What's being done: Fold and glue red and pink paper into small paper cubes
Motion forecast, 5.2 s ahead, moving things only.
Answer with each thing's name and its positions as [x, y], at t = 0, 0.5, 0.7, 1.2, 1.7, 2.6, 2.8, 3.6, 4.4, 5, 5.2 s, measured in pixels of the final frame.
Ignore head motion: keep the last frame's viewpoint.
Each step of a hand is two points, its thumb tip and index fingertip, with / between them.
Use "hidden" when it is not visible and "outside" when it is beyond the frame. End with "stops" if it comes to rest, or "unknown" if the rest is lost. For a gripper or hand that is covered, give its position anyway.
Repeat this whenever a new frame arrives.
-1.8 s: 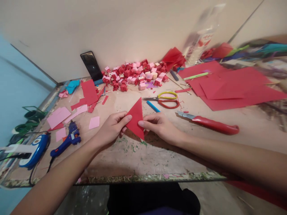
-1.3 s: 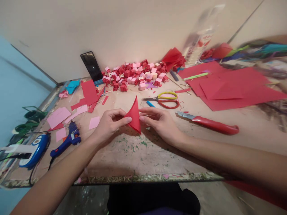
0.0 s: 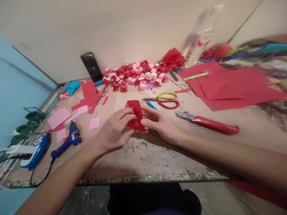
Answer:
small red paper square: [136, 115] [130, 114] [131, 114] [140, 120] [140, 122] [142, 119] [143, 119] [143, 120] [140, 128] [139, 131] [140, 131]
left hand: [135, 129]/[140, 119] [134, 124]/[134, 122] [134, 125]/[136, 122] [132, 118]/[131, 121] [137, 122]/[132, 115] [137, 122]/[135, 126] [137, 122]/[136, 127] [138, 123]/[136, 126] [138, 122]/[134, 130] [137, 122]/[131, 131] [138, 122]/[131, 132]
right hand: [137, 121]/[132, 106] [136, 127]/[131, 110] [136, 126]/[130, 108] [133, 127]/[135, 126] [136, 119]/[137, 125] [136, 122]/[136, 122] [136, 121]/[137, 123] [136, 124]/[136, 125] [136, 121]/[138, 128] [138, 116]/[144, 129] [138, 115]/[145, 128]

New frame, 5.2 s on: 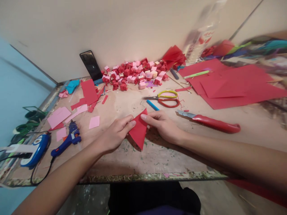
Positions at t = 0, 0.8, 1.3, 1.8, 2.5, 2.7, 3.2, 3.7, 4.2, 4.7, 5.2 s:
small red paper square: [139, 130] [139, 133] [138, 128] [136, 122] [134, 119] [134, 117] [127, 111] [125, 109] [117, 104] [126, 111] [128, 113]
left hand: [137, 121]/[130, 130] [138, 123]/[132, 133] [134, 119]/[128, 130] [131, 116]/[125, 126] [129, 113]/[124, 124] [128, 112]/[124, 123] [122, 106]/[120, 117] [119, 104]/[117, 114] [113, 98]/[111, 109] [120, 105]/[118, 115] [126, 108]/[122, 114]
right hand: [138, 114]/[145, 127] [141, 111]/[147, 124] [136, 122]/[145, 133] [134, 122]/[142, 134] [133, 125]/[145, 134] [133, 126]/[143, 135] [132, 127]/[138, 136] [133, 126]/[139, 135] [134, 126]/[140, 134] [133, 126]/[139, 133] [135, 122]/[134, 119]

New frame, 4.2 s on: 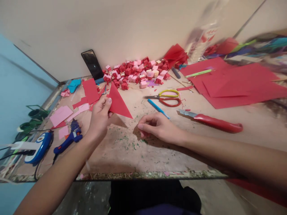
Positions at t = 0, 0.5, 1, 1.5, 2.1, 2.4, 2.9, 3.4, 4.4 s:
small red paper square: [118, 103] [127, 110] [129, 112] [132, 112] [138, 116] [138, 114] [140, 113] [137, 111] [139, 124]
left hand: [114, 97]/[112, 108] [121, 104]/[119, 114] [127, 107]/[123, 113] [136, 117]/[131, 119] [135, 121]/[135, 114] [132, 116]/[126, 112] [134, 123]/[134, 118] [133, 120]/[138, 117] [136, 117]/[133, 126]
right hand: [135, 125]/[141, 133] [134, 125]/[140, 132] [136, 121]/[135, 118] [134, 126]/[131, 108] [138, 118]/[138, 117] [141, 115]/[143, 119] [141, 112]/[140, 114] [143, 107]/[136, 114] [138, 117]/[137, 119]

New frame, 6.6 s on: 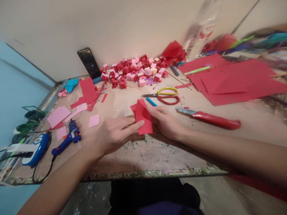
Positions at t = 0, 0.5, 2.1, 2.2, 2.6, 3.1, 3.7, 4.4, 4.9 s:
small red paper square: [143, 116] [140, 122] [137, 131] [137, 132] [137, 135] [139, 130] [141, 144] [107, 102] [135, 117]
left hand: [136, 132]/[144, 125] [135, 118]/[132, 122] [134, 118]/[128, 129] [135, 119]/[128, 129] [135, 121]/[128, 131] [134, 119]/[127, 133] [139, 126]/[138, 129] [130, 115]/[129, 112] [133, 130]/[134, 127]
right hand: [143, 105]/[138, 119] [136, 118]/[135, 122] [135, 120]/[133, 129] [135, 120]/[134, 130] [137, 117]/[144, 132] [137, 120]/[140, 130] [134, 132]/[148, 138] [135, 122]/[138, 132] [139, 110]/[141, 119]

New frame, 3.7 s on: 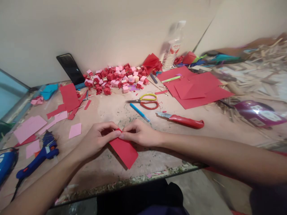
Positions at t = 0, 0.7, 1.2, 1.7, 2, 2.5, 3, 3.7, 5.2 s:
small red paper square: [124, 149] [88, 109] [117, 123] [115, 125] [116, 125] [117, 122] [116, 120] [119, 118] [118, 129]
left hand: [122, 132]/[121, 135] [112, 121]/[112, 118] [116, 136]/[116, 133] [113, 123]/[111, 128] [118, 129]/[113, 130] [109, 119]/[108, 122] [114, 122]/[115, 115] [120, 134]/[121, 127] [117, 122]/[114, 133]
right hand: [116, 139]/[131, 142] [117, 128]/[121, 137] [120, 116]/[124, 125] [119, 120]/[122, 125] [117, 125]/[118, 125] [119, 127]/[114, 122] [120, 121]/[115, 120] [121, 121]/[117, 120] [117, 126]/[122, 131]

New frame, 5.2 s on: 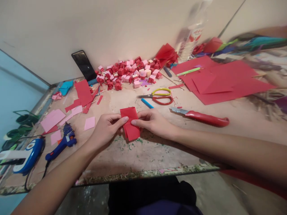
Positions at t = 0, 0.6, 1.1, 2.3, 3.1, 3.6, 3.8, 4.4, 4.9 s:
small red paper square: [130, 124] [130, 125] [130, 126] [131, 128] [132, 129] [130, 123] [128, 122] [126, 118] [123, 115]
left hand: [130, 117]/[126, 128] [129, 117]/[127, 125] [128, 116]/[127, 122] [132, 122]/[128, 128] [132, 122]/[127, 129] [128, 117]/[127, 124] [127, 115]/[125, 123] [122, 112]/[122, 120] [120, 110]/[118, 119]
right hand: [130, 121]/[134, 126] [129, 123]/[131, 127] [129, 125]/[130, 130] [131, 118]/[135, 126] [133, 114]/[138, 126] unknown

